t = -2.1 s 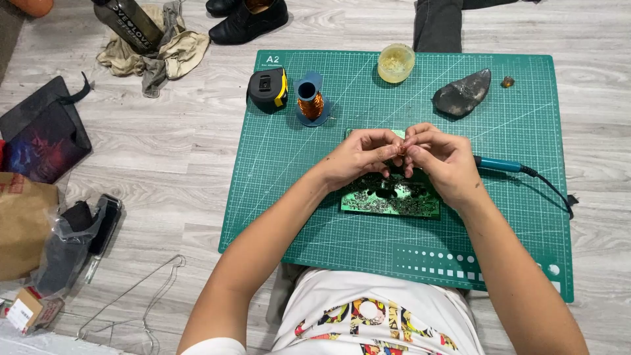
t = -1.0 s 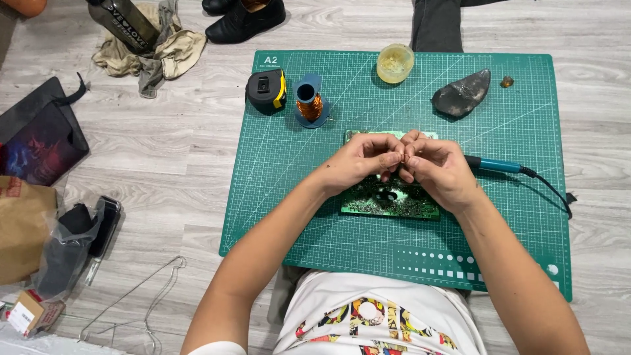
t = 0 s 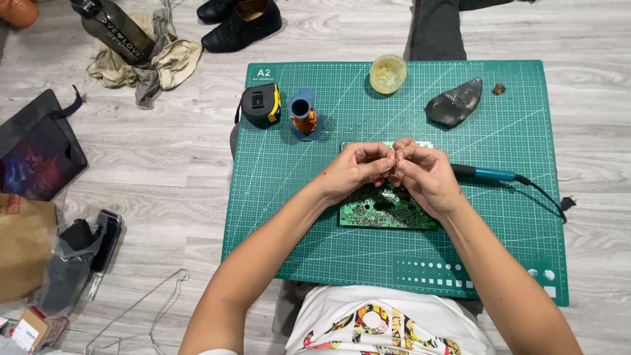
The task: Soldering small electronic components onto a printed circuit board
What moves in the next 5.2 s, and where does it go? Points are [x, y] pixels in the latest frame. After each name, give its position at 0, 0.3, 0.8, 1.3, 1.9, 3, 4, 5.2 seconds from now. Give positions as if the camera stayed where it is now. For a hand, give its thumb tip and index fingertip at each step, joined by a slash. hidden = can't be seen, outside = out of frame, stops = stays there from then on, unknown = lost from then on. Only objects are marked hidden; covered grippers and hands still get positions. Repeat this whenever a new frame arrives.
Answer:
small electronic component with wire leads: [395, 162] [394, 161] [396, 153] [404, 175] [410, 175] [400, 182] [406, 172] [403, 172]
left hand: [393, 162]/[395, 165] [392, 158]/[395, 161] [393, 152]/[394, 151] [401, 173]/[402, 173] [402, 179]/[408, 162] [394, 178]/[400, 180] [402, 174]/[401, 169] [396, 176]/[397, 178]
right hand: [398, 162]/[398, 166] [399, 162]/[395, 165] [402, 158]/[399, 160] [408, 177]/[406, 181] [415, 174]/[413, 177] [406, 183]/[403, 184] [410, 170]/[408, 170] [406, 174]/[404, 175]

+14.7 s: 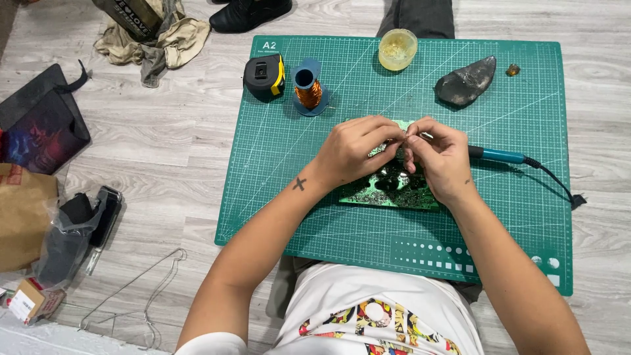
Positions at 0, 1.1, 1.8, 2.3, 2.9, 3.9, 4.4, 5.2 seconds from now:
left hand: [397, 139]/[403, 134] [393, 138]/[395, 140] [392, 136]/[398, 143] [402, 136]/[403, 130] [401, 135]/[401, 132] [393, 123]/[396, 127] [397, 131]/[400, 135] [399, 132]/[405, 124]

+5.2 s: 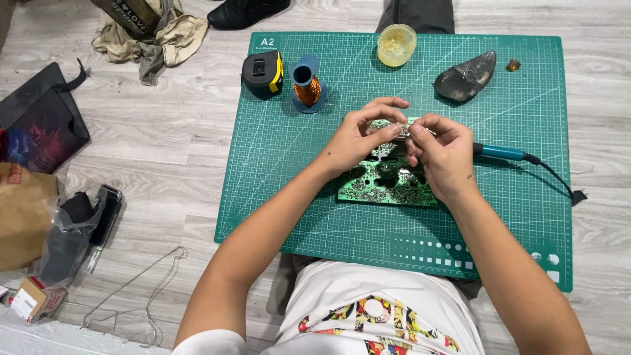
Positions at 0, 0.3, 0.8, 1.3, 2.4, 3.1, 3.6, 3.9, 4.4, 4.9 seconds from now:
small electronic component with wire leads: [408, 127] [410, 128] [407, 134] [404, 135] [404, 140] [402, 139] [405, 130] stops
left hand: [400, 129]/[406, 120] [402, 142]/[411, 121] [401, 140]/[409, 129] [394, 136]/[402, 130] [399, 140]/[404, 141] [395, 135]/[399, 140] [394, 125]/[402, 133] stops
right hand: [416, 126]/[412, 129] [413, 128]/[412, 131] [410, 132]/[407, 137] [410, 132]/[410, 138] [406, 135]/[406, 143] [406, 137]/[405, 143] [413, 131]/[410, 136] [412, 130]/[409, 135] [401, 132]/[406, 120] [405, 131]/[407, 124]

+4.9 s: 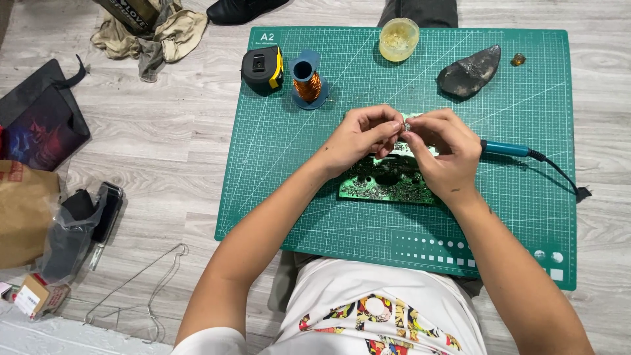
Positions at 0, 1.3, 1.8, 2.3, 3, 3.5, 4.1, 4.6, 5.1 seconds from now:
small electronic component with wire leads: [405, 126] [406, 129] [402, 141] [400, 148] [407, 146] [408, 145] [414, 136] [413, 133] [410, 130]
left hand: [396, 123]/[402, 128] [394, 127]/[399, 132] [395, 141]/[396, 147] [394, 147]/[395, 151] [401, 144]/[405, 146] [401, 142]/[405, 146] [409, 140]/[412, 125] [407, 138]/[413, 125] [404, 131]/[408, 119]
right hand: [407, 128]/[410, 121] [417, 125]/[410, 123] [408, 140]/[406, 143] [405, 151]/[403, 150] [411, 142]/[413, 143] [411, 141]/[413, 144] [417, 134]/[417, 135] [416, 134]/[415, 130] [417, 129]/[410, 126]

